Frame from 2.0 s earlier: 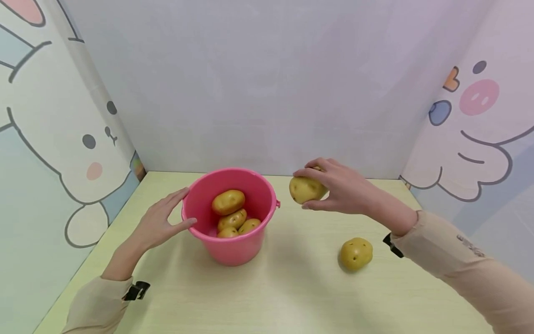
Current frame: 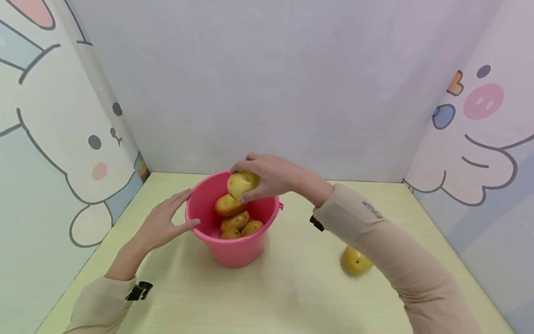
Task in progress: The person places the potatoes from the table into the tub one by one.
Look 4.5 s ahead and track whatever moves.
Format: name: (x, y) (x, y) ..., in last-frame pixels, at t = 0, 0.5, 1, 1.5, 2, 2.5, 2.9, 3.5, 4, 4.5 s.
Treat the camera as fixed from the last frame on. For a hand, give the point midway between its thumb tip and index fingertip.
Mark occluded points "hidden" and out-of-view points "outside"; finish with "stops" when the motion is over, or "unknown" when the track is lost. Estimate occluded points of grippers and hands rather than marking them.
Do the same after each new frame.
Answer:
yellow potato: (244, 185) (235, 176) (229, 175) (224, 180) (223, 189) (219, 222) stops
right hand: (235, 189) (226, 181) (218, 178) (212, 184) (210, 192) (215, 188) (226, 186) (237, 189) (246, 193) (256, 196)

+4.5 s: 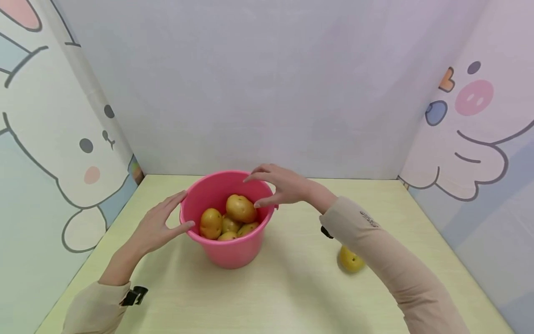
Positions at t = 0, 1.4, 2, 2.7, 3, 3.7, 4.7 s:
right hand: (250, 197) (289, 211) (312, 221) (339, 239) (347, 247) (353, 266) (351, 267)

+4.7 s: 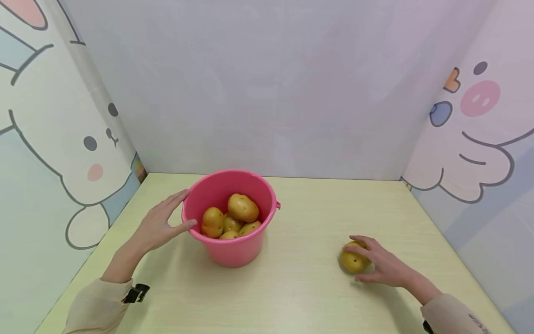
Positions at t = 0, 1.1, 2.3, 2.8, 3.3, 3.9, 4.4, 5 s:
yellow potato: (356, 257) (357, 255) (350, 247) (348, 244) (343, 238) (335, 236) (331, 229) (327, 210)
right hand: (352, 268) (352, 260) (344, 252) (342, 249) (337, 245) (329, 246) (325, 239) (321, 219)

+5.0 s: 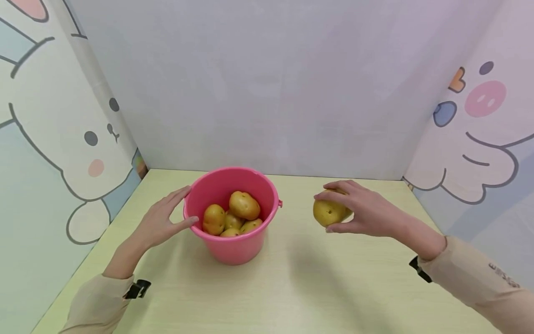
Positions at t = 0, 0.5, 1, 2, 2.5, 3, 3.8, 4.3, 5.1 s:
yellow potato: (331, 210) (324, 203) (309, 195) (276, 180) (255, 180) (242, 181) (229, 182) (224, 185) (226, 219)
right hand: (324, 219) (316, 212) (300, 203) (264, 187) (244, 186) (232, 188) (218, 187) (211, 191) (216, 188)

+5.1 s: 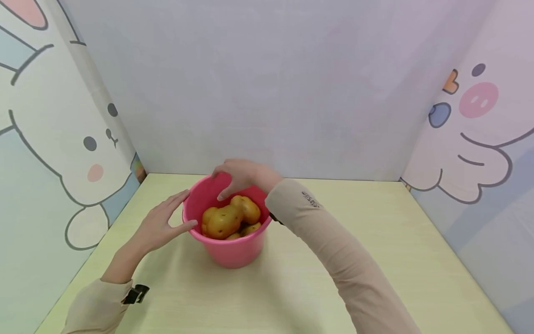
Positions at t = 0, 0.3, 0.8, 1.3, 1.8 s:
right hand: (214, 191) (222, 190) (235, 188) (242, 191) (257, 195)

